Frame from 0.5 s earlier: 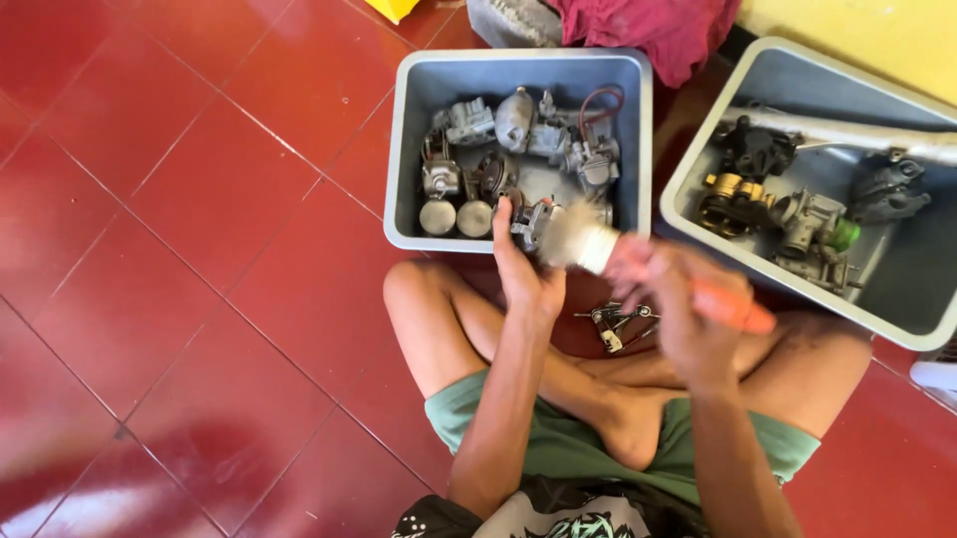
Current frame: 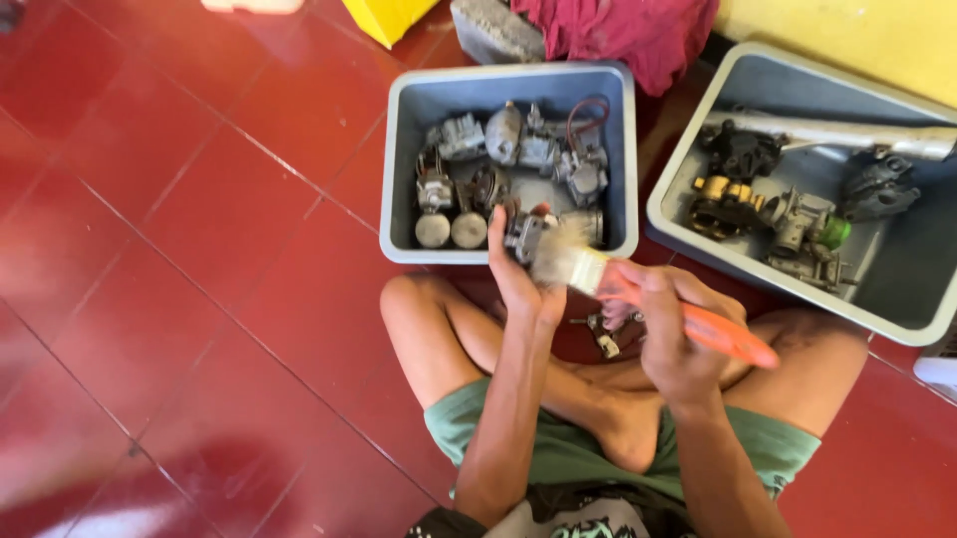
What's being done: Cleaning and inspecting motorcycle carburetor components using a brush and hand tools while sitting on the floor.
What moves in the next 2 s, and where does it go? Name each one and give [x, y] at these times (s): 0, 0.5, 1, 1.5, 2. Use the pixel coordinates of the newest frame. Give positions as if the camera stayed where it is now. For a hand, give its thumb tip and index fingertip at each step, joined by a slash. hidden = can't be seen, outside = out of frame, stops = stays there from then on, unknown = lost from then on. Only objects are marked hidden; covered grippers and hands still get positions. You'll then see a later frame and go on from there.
orange-handled paintbrush: [652, 297] [663, 261] [637, 231] [687, 222] [702, 247]
gray metal carburetor body: [529, 238] [540, 240] [533, 235] [534, 207] [538, 240]
left hand: [492, 210]/[510, 207] [496, 201]/[526, 202] [491, 199]/[515, 200] [573, 236]/[522, 173] [561, 285]/[541, 203]
right hand: [637, 271]/[610, 278] [663, 224]/[632, 266] [635, 212]/[617, 235] [668, 197]/[659, 241] [677, 215]/[651, 254]

